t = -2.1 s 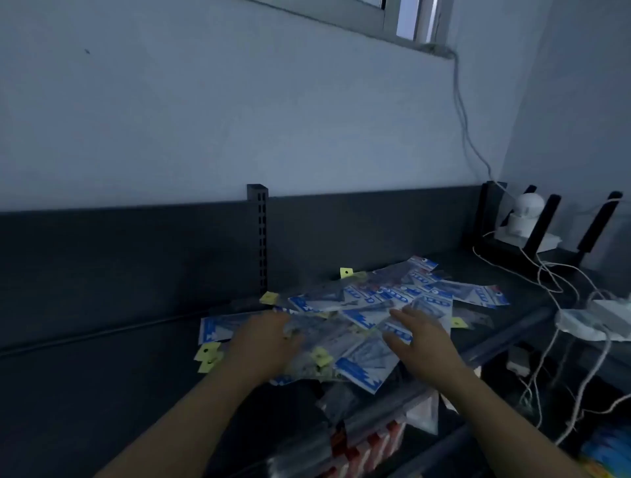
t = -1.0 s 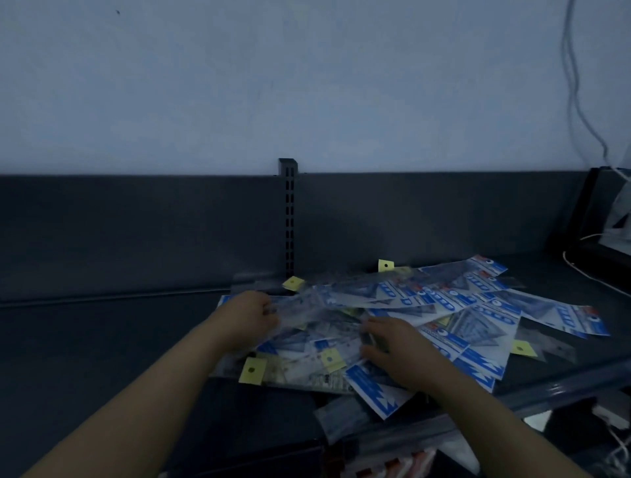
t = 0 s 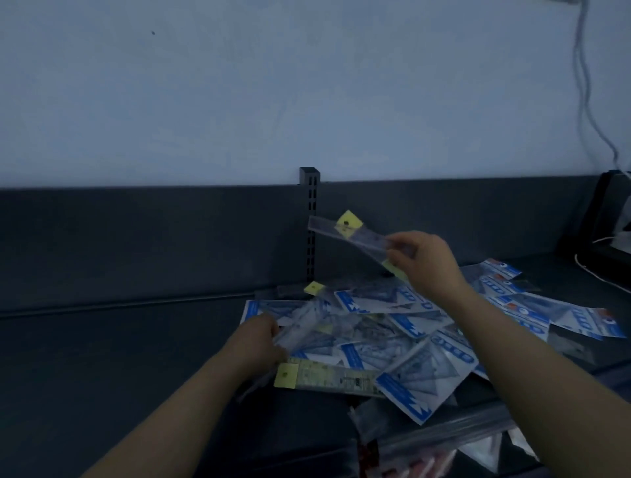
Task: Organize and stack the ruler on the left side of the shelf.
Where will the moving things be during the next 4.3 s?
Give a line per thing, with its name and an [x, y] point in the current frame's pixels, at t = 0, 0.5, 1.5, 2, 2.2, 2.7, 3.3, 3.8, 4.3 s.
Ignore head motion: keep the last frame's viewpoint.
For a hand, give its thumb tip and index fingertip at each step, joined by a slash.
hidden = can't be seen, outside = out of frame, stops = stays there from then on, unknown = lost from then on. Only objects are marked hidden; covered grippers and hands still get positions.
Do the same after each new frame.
bundle of clear packaged rulers: [367, 242] [370, 303] [24, 392] outside outside outside outside outside outside
left hand: [289, 347]/[277, 338] [296, 314]/[300, 313] outside outside outside outside outside outside outside
right hand: [388, 250]/[384, 241] [384, 291]/[375, 300] [20, 382]/[1, 390] outside outside outside outside outside outside

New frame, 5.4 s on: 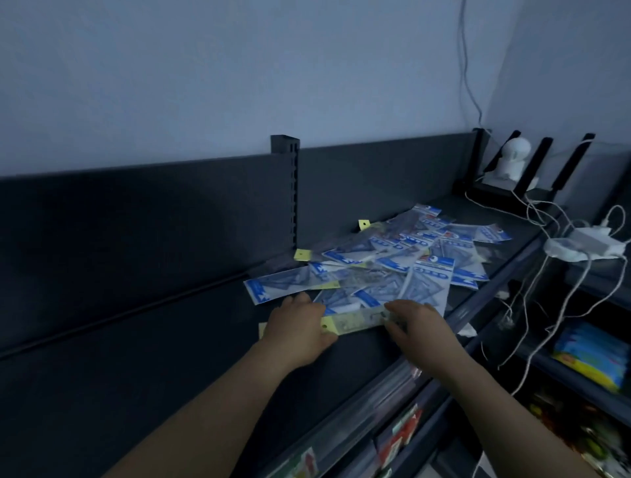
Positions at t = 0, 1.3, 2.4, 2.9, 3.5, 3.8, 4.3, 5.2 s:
yellow-tabbed ruler packs with barcode: [353, 321] [393, 304] [393, 280] [335, 301] [330, 308] [317, 305] [282, 313] hidden
left hand: [338, 333]/[324, 316] [405, 331]/[389, 325] [373, 295]/[366, 303] [303, 307]/[287, 311] [312, 325]/[299, 317] [302, 327]/[289, 318] [261, 341]/[235, 333] unknown
right hand: [387, 319]/[382, 303] [431, 301]/[418, 282] [429, 297]/[419, 273] [384, 291]/[369, 280] [351, 306]/[340, 285] [344, 322]/[339, 304] [317, 326]/[322, 318] outside

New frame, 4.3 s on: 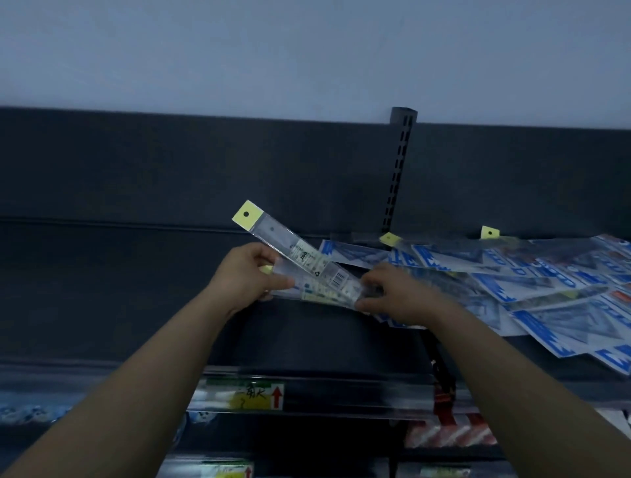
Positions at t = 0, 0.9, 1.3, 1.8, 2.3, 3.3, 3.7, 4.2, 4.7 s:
yellow-tabbed ruler packs with barcode: [308, 264] outside outside outside outside outside hidden hidden hidden
left hand: [293, 285]/[278, 270] outside outside outside outside outside [135, 303]/[166, 281] [322, 252]/[326, 250] [375, 240]/[375, 230]
right hand: [353, 301]/[364, 298] outside outside outside outside outside/[3, 258] [181, 339]/[217, 306] [381, 308]/[396, 295] [449, 259]/[455, 245]

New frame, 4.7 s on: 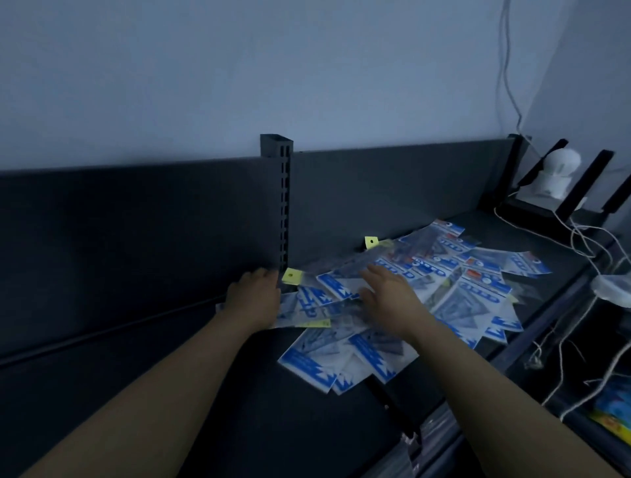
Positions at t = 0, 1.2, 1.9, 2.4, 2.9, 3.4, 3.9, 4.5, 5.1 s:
clear ruler in plastic sleeve: [258, 310] [295, 280] [287, 311] [267, 314] [245, 316] [236, 303] [280, 328] [274, 348] [233, 360]
bunch of yellow-labelled ruler packs: [320, 274] [320, 274] [345, 311] [340, 316] [340, 307] [347, 290] [324, 302] [332, 334] [291, 351]
left hand: [280, 285]/[274, 271] [299, 283]/[287, 278] [305, 299]/[297, 303] [285, 299]/[276, 299] [263, 302]/[261, 301] [253, 290]/[255, 292] [290, 323]/[300, 319] [289, 317]/[292, 319] [269, 360]/[254, 338]
right hand: [361, 287]/[359, 268] [371, 278]/[359, 267] [374, 306]/[368, 308] [368, 329]/[346, 273] [363, 314]/[354, 277] [343, 284]/[341, 278] [329, 292]/[327, 288] [333, 323]/[345, 318] [285, 345]/[287, 326]

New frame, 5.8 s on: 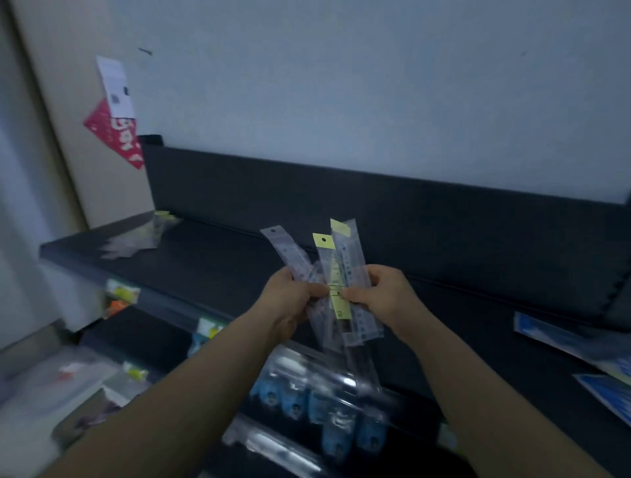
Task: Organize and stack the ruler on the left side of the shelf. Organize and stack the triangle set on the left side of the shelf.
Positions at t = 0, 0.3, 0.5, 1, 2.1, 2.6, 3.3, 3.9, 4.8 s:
clear ruler in plastic sleeve: [301, 276] [186, 268] [149, 262] [126, 231] [133, 234] [133, 234] hidden hidden hidden
bunch of yellow-labelled ruler packs: [343, 294] [222, 282] [180, 270] [148, 234] [134, 232] [134, 232] hidden hidden hidden
left hand: [327, 294]/[322, 282] [205, 283]/[202, 274] [163, 269]/[161, 263] [132, 230]/[129, 222] [148, 219]/[153, 214] [234, 244]/[245, 236] [437, 315]/[441, 305] [588, 347]/[572, 347] [615, 366]/[582, 349]
right hand: [340, 294]/[343, 282] [217, 282]/[221, 271] [174, 270]/[178, 260] [148, 233]/[152, 226] [166, 227]/[184, 217] [252, 260]/[271, 245] [468, 351]/[490, 333] outside outside

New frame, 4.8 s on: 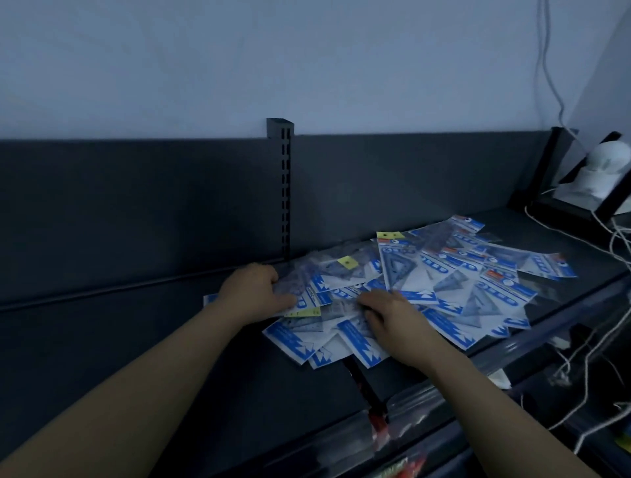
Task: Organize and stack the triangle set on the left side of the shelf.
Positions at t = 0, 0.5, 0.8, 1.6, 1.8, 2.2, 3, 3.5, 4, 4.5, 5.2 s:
clear sleeved rulers: [294, 281] [297, 282] [307, 258] [339, 245] [350, 251] [351, 250] [348, 256] [338, 261] stops
yellow-labelled sleeved rulers: [320, 310] [319, 316] [328, 312] [443, 266] [404, 283] [428, 265] [410, 265] stops
blue and white triangle set packs: [330, 337] [330, 337] [330, 337] [330, 337] [330, 337] [330, 337] [330, 337] [337, 328] [319, 339] [299, 341] [256, 345]
left hand: [297, 299]/[276, 293] [301, 302]/[288, 285] [299, 282]/[290, 281] [332, 259]/[328, 263] [347, 268]/[338, 270] [361, 279]/[342, 271] [340, 265]/[315, 268] [308, 335]/[275, 313] [314, 345]/[294, 332] [281, 363]/[281, 342] [226, 364]/[234, 347]
right hand: [369, 309]/[360, 313] [355, 317]/[352, 291] [385, 306]/[377, 286] [527, 284]/[520, 268] [464, 295]/[466, 280] [475, 281]/[478, 292] [404, 292]/[405, 295] [373, 314]/[359, 312] [366, 345]/[332, 338] [379, 359]/[353, 346] [335, 357]/[327, 340]

